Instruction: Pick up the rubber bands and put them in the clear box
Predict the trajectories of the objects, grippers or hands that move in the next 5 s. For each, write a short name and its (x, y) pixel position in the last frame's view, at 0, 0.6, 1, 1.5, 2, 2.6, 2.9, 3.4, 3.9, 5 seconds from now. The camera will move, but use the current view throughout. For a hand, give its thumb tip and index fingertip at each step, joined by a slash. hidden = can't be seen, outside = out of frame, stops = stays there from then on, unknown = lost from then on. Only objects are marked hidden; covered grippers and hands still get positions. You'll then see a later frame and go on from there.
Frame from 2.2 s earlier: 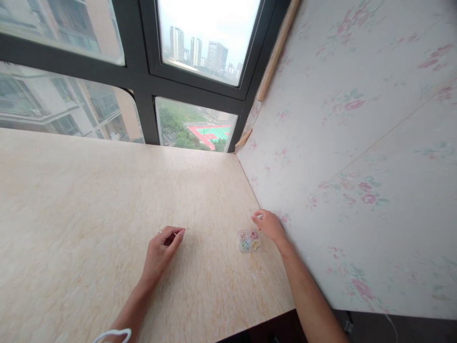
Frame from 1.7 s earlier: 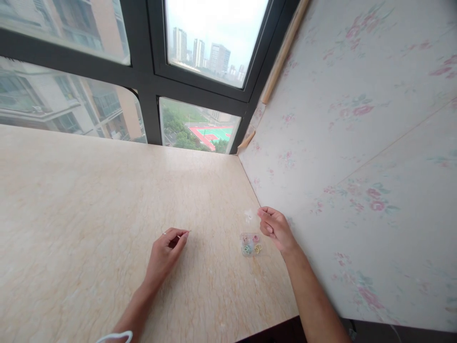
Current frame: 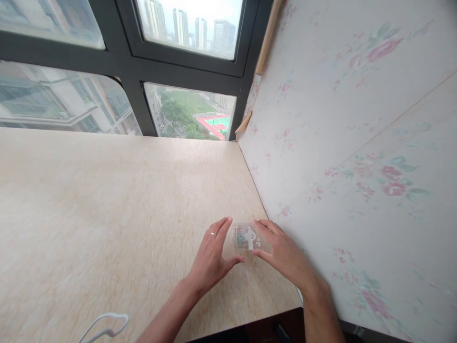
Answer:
left hand: (243, 255)/(232, 220) (242, 245)/(239, 219) (242, 246)/(238, 220) (242, 245)/(240, 221) (242, 251)/(236, 220) (199, 271)/(202, 246) (156, 304)/(160, 279) (149, 312)/(161, 299) (150, 314)/(163, 298) (119, 315)/outside
right hand: (255, 248)/(249, 221) (251, 243)/(249, 219) (252, 241)/(248, 220) (256, 241)/(247, 229) (254, 245)/(248, 221) (197, 277)/(188, 274) (163, 317)/(167, 318) (174, 309)/(171, 317) (179, 317)/(172, 323) (196, 308)/(204, 332)

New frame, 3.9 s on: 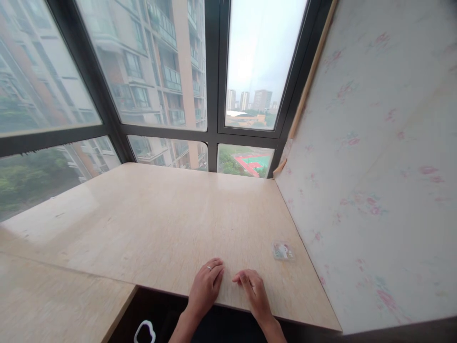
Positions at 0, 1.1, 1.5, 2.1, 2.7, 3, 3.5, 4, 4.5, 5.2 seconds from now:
clear plastic box: (283, 252) (283, 252) (283, 252) (283, 252) (283, 252) (283, 252) (283, 251) (239, 237) (205, 225) (203, 224)
clear plastic lid with label: (283, 251) (283, 251) (283, 251) (283, 251) (283, 251) (283, 251) (283, 250) (239, 236) (206, 224) (204, 222)
left hand: (222, 271)/(227, 268) (209, 263)/(203, 285) (214, 266)/(204, 284) (218, 267)/(210, 290) (223, 270)/(214, 289) (224, 268)/(215, 288) (223, 268)/(215, 288) (221, 250)/(222, 256) (207, 228)/(208, 220) (204, 226)/(206, 218)
right hand: (242, 272)/(234, 282) (249, 276)/(252, 303) (247, 273)/(253, 306) (245, 274)/(254, 305) (277, 262)/(279, 282) (282, 254)/(279, 233) (287, 256)/(278, 235) (241, 241)/(244, 224) (208, 227)/(208, 214) (206, 227)/(203, 222)

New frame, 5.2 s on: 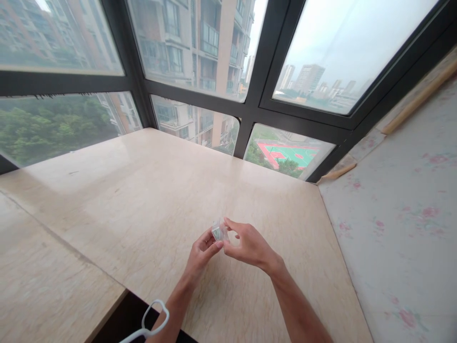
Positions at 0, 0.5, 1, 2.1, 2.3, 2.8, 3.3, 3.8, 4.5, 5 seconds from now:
clear plastic box: (219, 232) (227, 241) (223, 244) (150, 193) (153, 197) (162, 194) (220, 232) (305, 292) (335, 302) (326, 298)
clear plastic lid with label: (221, 231) (229, 238) (231, 239) (248, 229) (247, 231) (251, 233) (284, 255) (340, 274) (334, 261) (334, 264)
left hand: (222, 242)/(225, 226) (227, 249)/(234, 235) (220, 251)/(230, 233) (157, 190)/(153, 191) (163, 193)/(157, 192) (173, 193)/(161, 186) (228, 239)/(217, 223) (304, 304)/(296, 273) (334, 321)/(324, 282) (327, 313)/(320, 280)
right hand: (224, 244)/(220, 234) (230, 253)/(234, 246) (235, 250)/(226, 236) (251, 245)/(249, 211) (249, 246)/(247, 212) (253, 249)/(250, 216) (289, 272)/(284, 242) (361, 276)/(343, 274) (352, 263)/(331, 252) (375, 305)/(357, 285)

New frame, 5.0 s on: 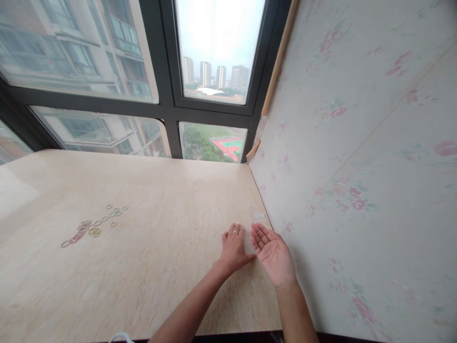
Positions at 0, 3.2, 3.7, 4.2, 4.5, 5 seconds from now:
left hand: (252, 254)/(247, 234) (51, 242)/(56, 236) (97, 231)/(103, 231) (75, 251)/(84, 244) (100, 250)/(108, 238) (133, 245)/(137, 247)

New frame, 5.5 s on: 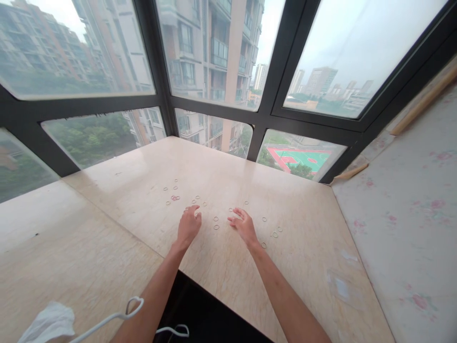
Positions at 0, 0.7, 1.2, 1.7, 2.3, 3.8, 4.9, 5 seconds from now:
left hand: (198, 213)/(200, 207) (175, 200)/(177, 200) (187, 204)/(185, 208) (178, 206)/(178, 208) (199, 213)/(199, 211) (232, 234)/(235, 229) (238, 236)/(242, 236) (238, 235)/(243, 236)
right hand: (233, 217)/(232, 209) (227, 238)/(219, 234) (232, 251)/(224, 250) (232, 252)/(224, 250) (237, 254)/(229, 252) (226, 204)/(221, 202) (278, 244)/(273, 236) (284, 252)/(280, 243)

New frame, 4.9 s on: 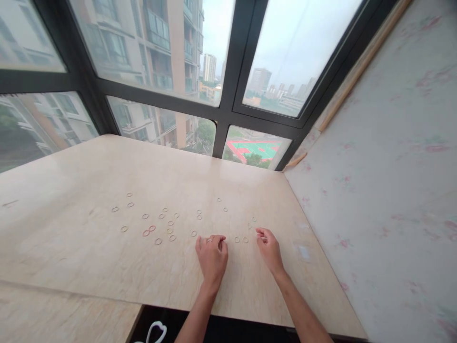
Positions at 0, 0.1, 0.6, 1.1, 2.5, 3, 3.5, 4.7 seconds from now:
yellow-green rubber band: (193, 233) (193, 233) (193, 233) (193, 233) (193, 233) (193, 233) (194, 234) (301, 240)
left hand: (222, 242)/(226, 240) (222, 241)/(226, 240) (223, 241)/(227, 241) (222, 246)/(226, 248) (220, 248)/(223, 243) (192, 241)/(187, 231) (194, 236)/(194, 238) (305, 240)/(303, 239)
right hand: (259, 237)/(253, 231) (264, 242)/(259, 235) (266, 243)/(260, 239) (268, 264)/(262, 261) (273, 283)/(265, 277) (272, 283)/(265, 279) (272, 284)/(263, 280) (278, 284)/(273, 281)

